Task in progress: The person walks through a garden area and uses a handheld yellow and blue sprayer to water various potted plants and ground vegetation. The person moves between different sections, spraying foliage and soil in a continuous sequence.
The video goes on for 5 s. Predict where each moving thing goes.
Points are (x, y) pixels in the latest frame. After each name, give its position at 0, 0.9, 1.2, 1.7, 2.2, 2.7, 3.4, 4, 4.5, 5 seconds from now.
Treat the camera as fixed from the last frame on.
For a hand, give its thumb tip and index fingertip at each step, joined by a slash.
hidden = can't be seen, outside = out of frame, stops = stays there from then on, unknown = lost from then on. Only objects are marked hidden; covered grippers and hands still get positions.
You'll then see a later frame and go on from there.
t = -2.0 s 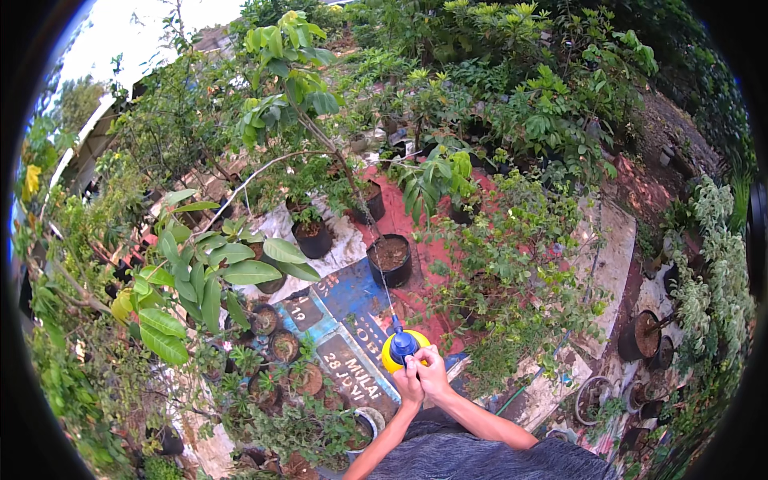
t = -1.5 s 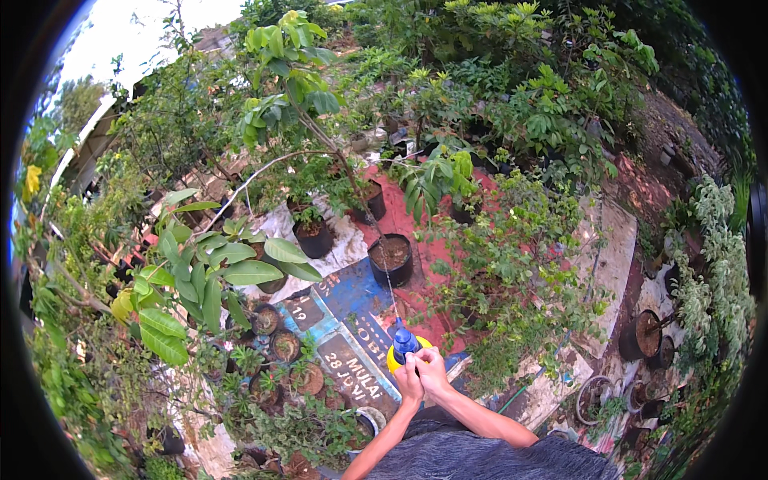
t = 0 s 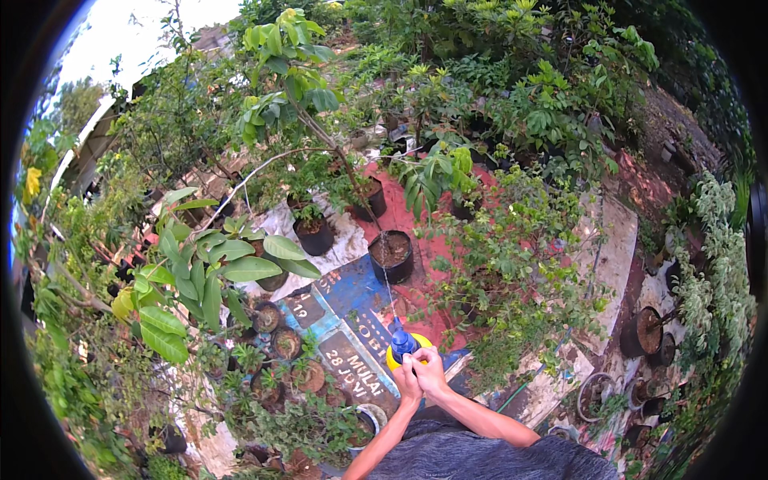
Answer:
yellow and blue pump sprayer: (406, 352) (404, 353) (403, 346) (403, 344) (409, 340) (418, 339) (422, 338) (407, 337) (398, 337) (397, 339)
right hand: (406, 357)/(413, 364) (405, 359)/(412, 363) (403, 360)/(413, 363) (403, 358)/(413, 361) (409, 354)/(419, 358) (416, 352)/(425, 356) (419, 351)/(427, 355) (406, 350)/(416, 353) (398, 349)/(407, 354) (399, 349)/(406, 356)

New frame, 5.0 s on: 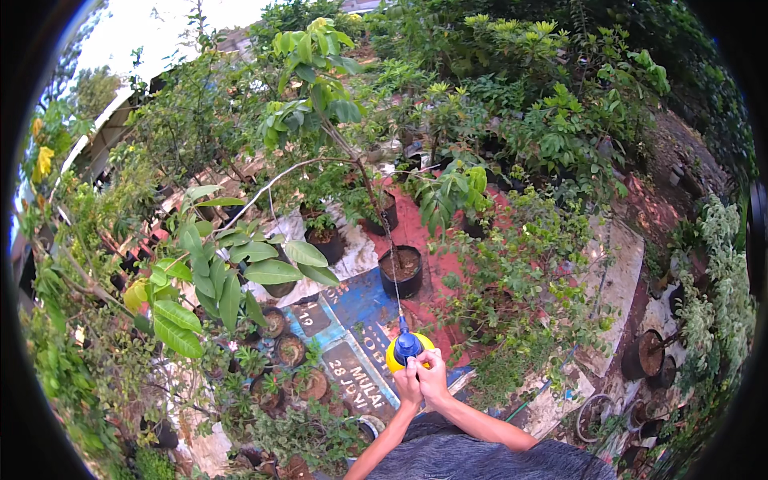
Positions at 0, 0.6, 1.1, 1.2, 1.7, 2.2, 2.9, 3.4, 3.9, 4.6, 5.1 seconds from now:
yellow and blue pump sprayer: (409, 350) (401, 347) (401, 348) (402, 348) (403, 351) (406, 361) (466, 373) (556, 371) (608, 382) (637, 340) (630, 302)
left hand: (410, 360)/(419, 374) (409, 372)/(414, 378) (409, 374)/(416, 378) (410, 374)/(417, 378) (409, 374)/(416, 380) (403, 372)/(421, 375) (457, 383)/(465, 394) (547, 386)/(541, 398) (601, 389)/(588, 406) (631, 343)/(627, 358) (629, 304)/(628, 319)
right hand: (410, 360)/(417, 367) (402, 366)/(413, 367) (404, 368)/(414, 369) (404, 367)/(415, 368) (405, 369)/(415, 371) (407, 369)/(414, 377) (462, 383)/(463, 392) (554, 386)/(553, 393) (605, 391)/(599, 399) (637, 344)/(633, 352) (631, 307)/(629, 314)

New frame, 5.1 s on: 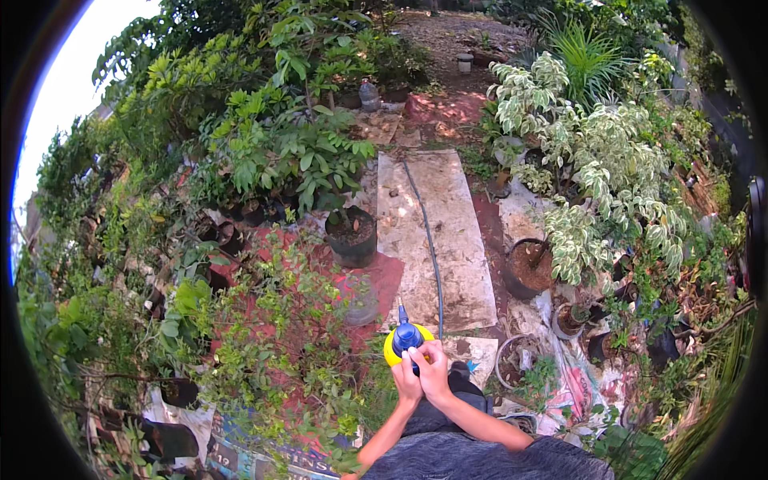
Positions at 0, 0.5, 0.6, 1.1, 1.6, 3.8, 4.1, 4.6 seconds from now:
yellow and blue pump sprayer: (408, 342) (405, 308) (411, 296) (428, 263) (424, 264) (416, 273) (413, 263) (415, 266)
left hand: (404, 352)/(422, 360) (410, 313)/(424, 317) (415, 301)/(426, 303) (434, 260)/(447, 270) (426, 252)/(438, 266) (421, 263)/(433, 280) stops
right hand: (411, 352)/(415, 358) (411, 311)/(419, 320) (416, 298)/(424, 306) (433, 259)/(442, 269) (425, 257)/(431, 267) (419, 271)/(428, 280) (417, 264)/(425, 270) (418, 265)/(425, 272)

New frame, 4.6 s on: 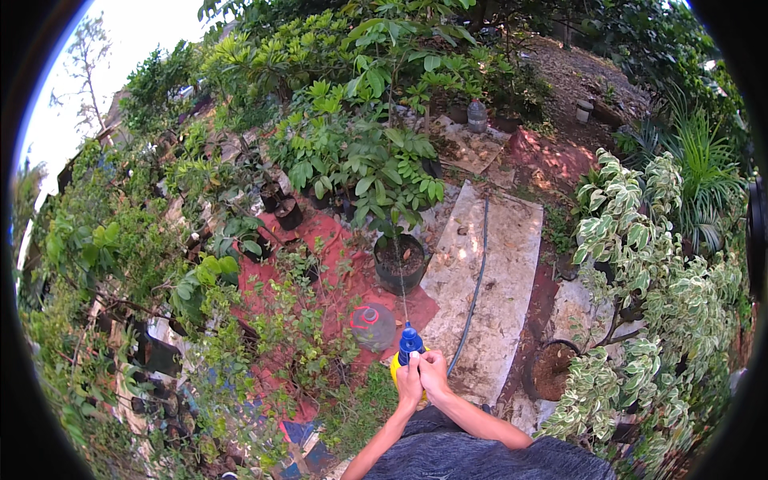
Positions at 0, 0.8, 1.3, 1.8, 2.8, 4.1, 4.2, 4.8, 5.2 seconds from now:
yellow and blue pump sprayer: (409, 355) (406, 348) (403, 353) (397, 335) (486, 233) (481, 143) (487, 150) (525, 125) (520, 119)
left hand: (414, 355)/(420, 372) (402, 352)/(419, 370) (397, 347)/(415, 369) (403, 344)/(415, 364) (476, 244)/(489, 266) (492, 160)/(495, 176) (495, 159)/(498, 173) (522, 147)/(528, 161) (521, 136)/(527, 149)
right hand: (413, 355)/(417, 365) (410, 343)/(428, 337) (376, 316)/(393, 324) (382, 290)/(399, 307) (485, 172)/(494, 186) (494, 125)/(498, 134) (493, 135)/(497, 143) (537, 94)/(542, 102) (539, 94)/(544, 100)

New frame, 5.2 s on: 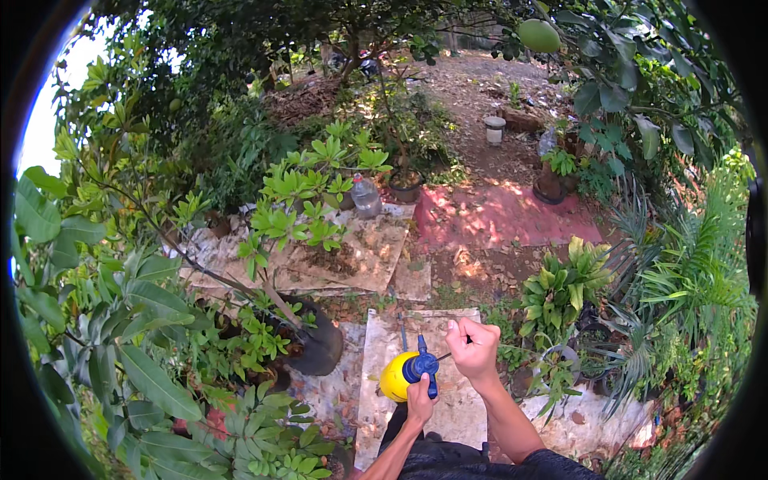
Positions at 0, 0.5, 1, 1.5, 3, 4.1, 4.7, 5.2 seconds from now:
yellow and blue pump sprayer: (410, 373) (409, 305) (425, 266) (438, 197) (390, 134) (372, 137) (360, 144) (368, 145)
left hand: (422, 373)/(437, 391) (418, 309)/(430, 327) (435, 275)/(443, 290) (443, 219)/(456, 236) (396, 154)/(408, 159) (374, 142)/(382, 145) (363, 144)/(370, 148) (367, 147)/(373, 151)
right hand: (451, 323)/(463, 342) (419, 256)/(429, 266) (426, 235)/(435, 247) (453, 151)/(462, 163) (389, 104)/(398, 109) (368, 124)/(371, 126) (365, 139)/(369, 144) (369, 140)/(369, 145)

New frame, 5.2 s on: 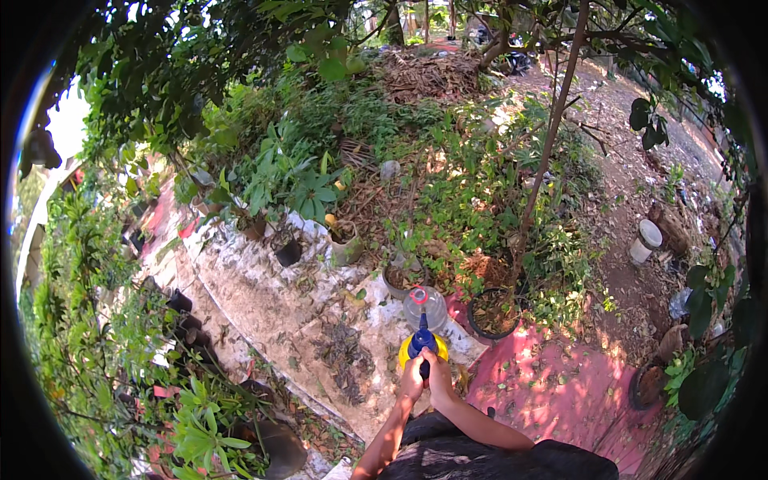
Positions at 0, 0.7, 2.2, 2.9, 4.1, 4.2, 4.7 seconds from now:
right hand: (426, 351)/(420, 359) (430, 344)/(425, 357) (425, 339)/(417, 347) (424, 338)/(416, 344) (418, 343)/(411, 347) stops

